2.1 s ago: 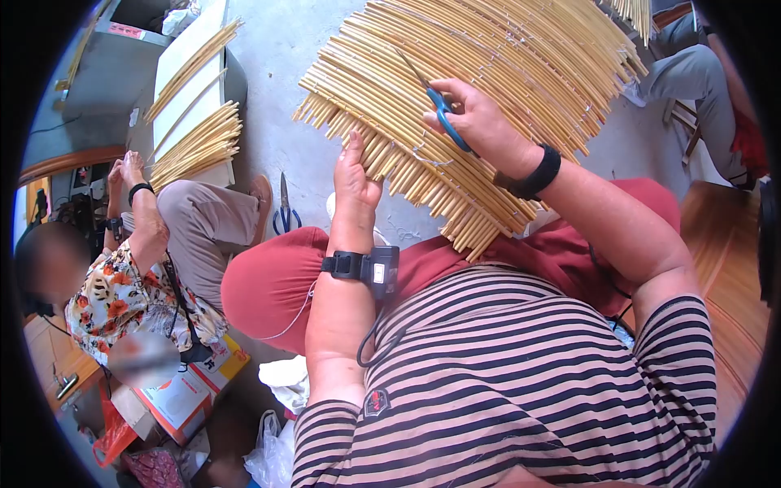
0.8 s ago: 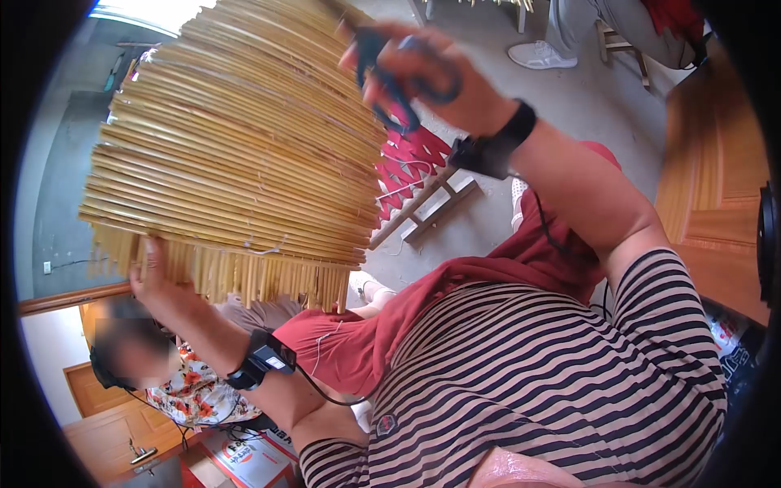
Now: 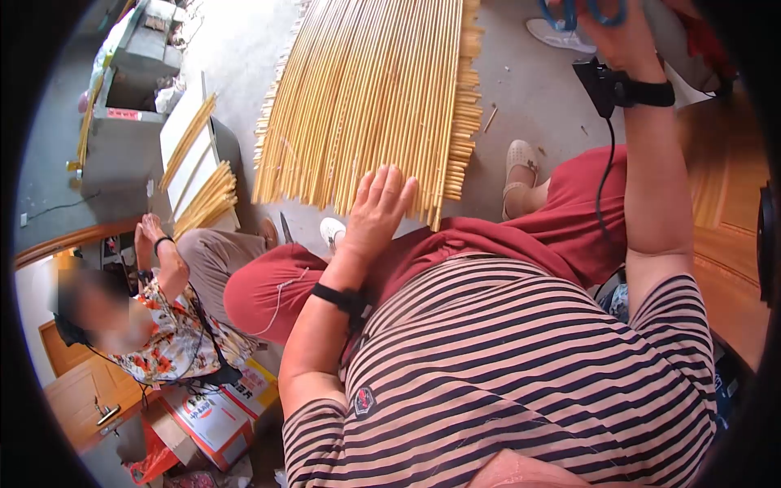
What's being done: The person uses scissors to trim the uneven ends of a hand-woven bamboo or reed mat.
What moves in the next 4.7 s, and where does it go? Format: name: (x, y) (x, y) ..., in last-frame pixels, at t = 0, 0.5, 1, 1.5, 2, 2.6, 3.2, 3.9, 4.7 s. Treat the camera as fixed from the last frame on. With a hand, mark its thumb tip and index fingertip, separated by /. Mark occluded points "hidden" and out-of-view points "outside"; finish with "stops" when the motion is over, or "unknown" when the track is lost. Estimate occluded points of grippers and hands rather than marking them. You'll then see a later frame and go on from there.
woven reed mat: (366, 98) (360, 125) (360, 125) (360, 125) (360, 125) (351, 140) stops
blue-handled scissors: (574, 10) (405, 159) (356, 104) (333, 123) (330, 112) (393, 143) (382, 146) (384, 161) (383, 148)
short white string piece: hidden (342, 169) (349, 172) (328, 165) (357, 227) (383, 281) stops
left hand: (398, 205)/(414, 179) (357, 208)/(355, 198) (346, 175)/(342, 174) (330, 162)/(328, 159) (360, 225)/(368, 210) (367, 200)/(361, 180) (366, 201)/(362, 182) (368, 207)/(364, 184) (361, 209)/(364, 191)
right hand: outside (435, 153)/(395, 150) (377, 112)/(345, 99) (352, 145)/(326, 122) (354, 114)/(321, 96) (412, 135)/(385, 141) (398, 141)/(379, 143) (387, 151)/(388, 145) (371, 139)/(373, 134)

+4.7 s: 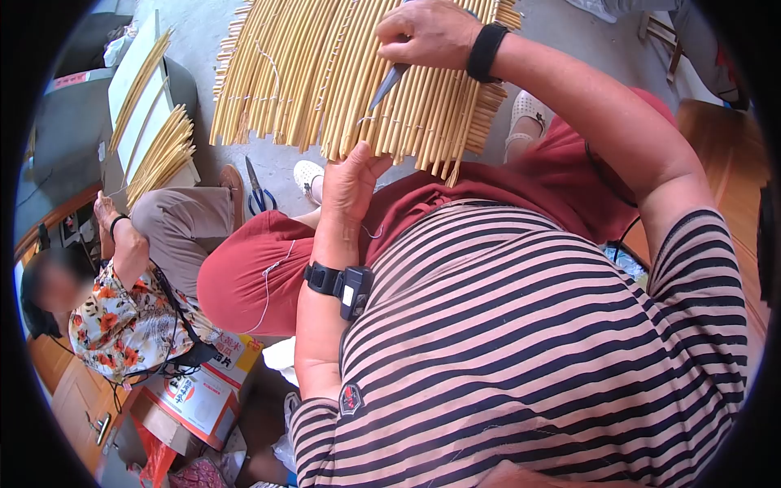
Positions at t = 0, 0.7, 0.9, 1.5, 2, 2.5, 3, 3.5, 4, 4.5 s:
woven reed mat: (362, 55) (363, 52) (368, 47) (368, 47) (356, 1) (343, 7) (325, 12) (314, 18) (332, 22) (362, 11)
blue-handled scissors: (400, 67) (457, 71) (459, 68) (458, 63) (379, 10) (322, 24) (319, 42) (347, 33) (474, 20) (536, 68)
left hand: (362, 144)/(364, 122) (349, 133)/(364, 120) (370, 154)/(374, 151) (375, 148)/(374, 117) (380, 141)/(380, 109) (395, 138)/(395, 93) (391, 134)/(397, 100) (388, 132)/(395, 96) (389, 127)/(398, 95) (383, 126)/(396, 96)
right hand: (387, 53)/(387, 50) (423, 91)/(366, 87) (427, 91)/(367, 86) (424, 91)/(368, 90) (343, 13)/(350, 7) (324, 76)/(297, 15) (333, 81)/(298, 42) (365, 51)/(329, 20) (479, 45)/(466, 3) (509, 58)/(526, 54)

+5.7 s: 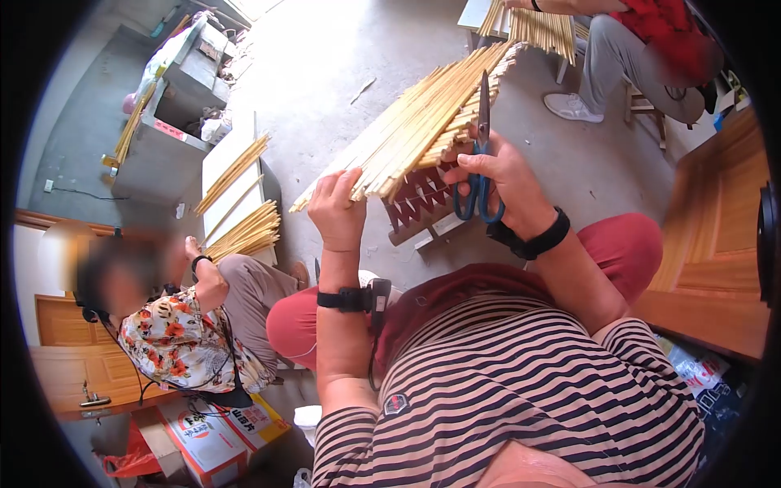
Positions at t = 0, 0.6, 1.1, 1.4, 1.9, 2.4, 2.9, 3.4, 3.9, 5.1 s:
woven reed mat: (415, 124) (257, 112) (347, 141) (388, 150) (392, 160) (395, 162) (399, 162) (401, 166) (405, 167) (410, 168)
blue-handled scissors: (481, 149) (450, 170) (436, 155) (409, 167) (411, 186) (420, 175) (421, 176) (417, 179) (425, 168) (422, 184)
left hand: (358, 183)/(356, 169) (209, 179)/(198, 182) (280, 185)/(280, 185) (348, 198)/(352, 198) (367, 212)/(384, 214) (355, 204)/(362, 204) (361, 205)/(363, 206) (366, 209)/(366, 209) (367, 211)/(365, 209) (366, 215)/(366, 213)
right hand: (461, 154)/(454, 132) (435, 182)/(427, 165) (422, 166)/(418, 152) (416, 171)/(405, 161) (417, 188)/(397, 183) (428, 174)/(406, 170) (432, 173)/(409, 170) (425, 183)/(400, 178) (429, 163)/(410, 166) (431, 182)/(413, 179)

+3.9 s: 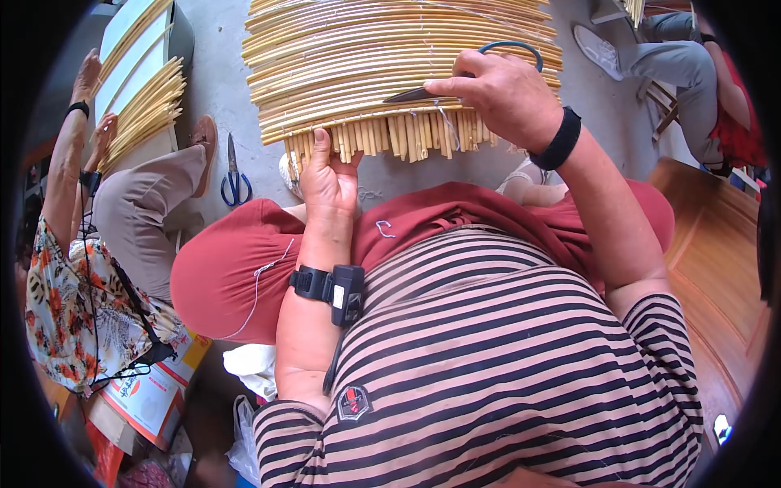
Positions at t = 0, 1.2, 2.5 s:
woven reed mat: (400, 59) (407, 62) (596, 101)
blue-handled scissors: (449, 88) (432, 109) (610, 144)
left hand: (317, 127)/(311, 114) (315, 134)/(312, 122) (651, 215)/(672, 135)
right hand: (464, 88)/(428, 81) (453, 118)/(423, 102) unknown

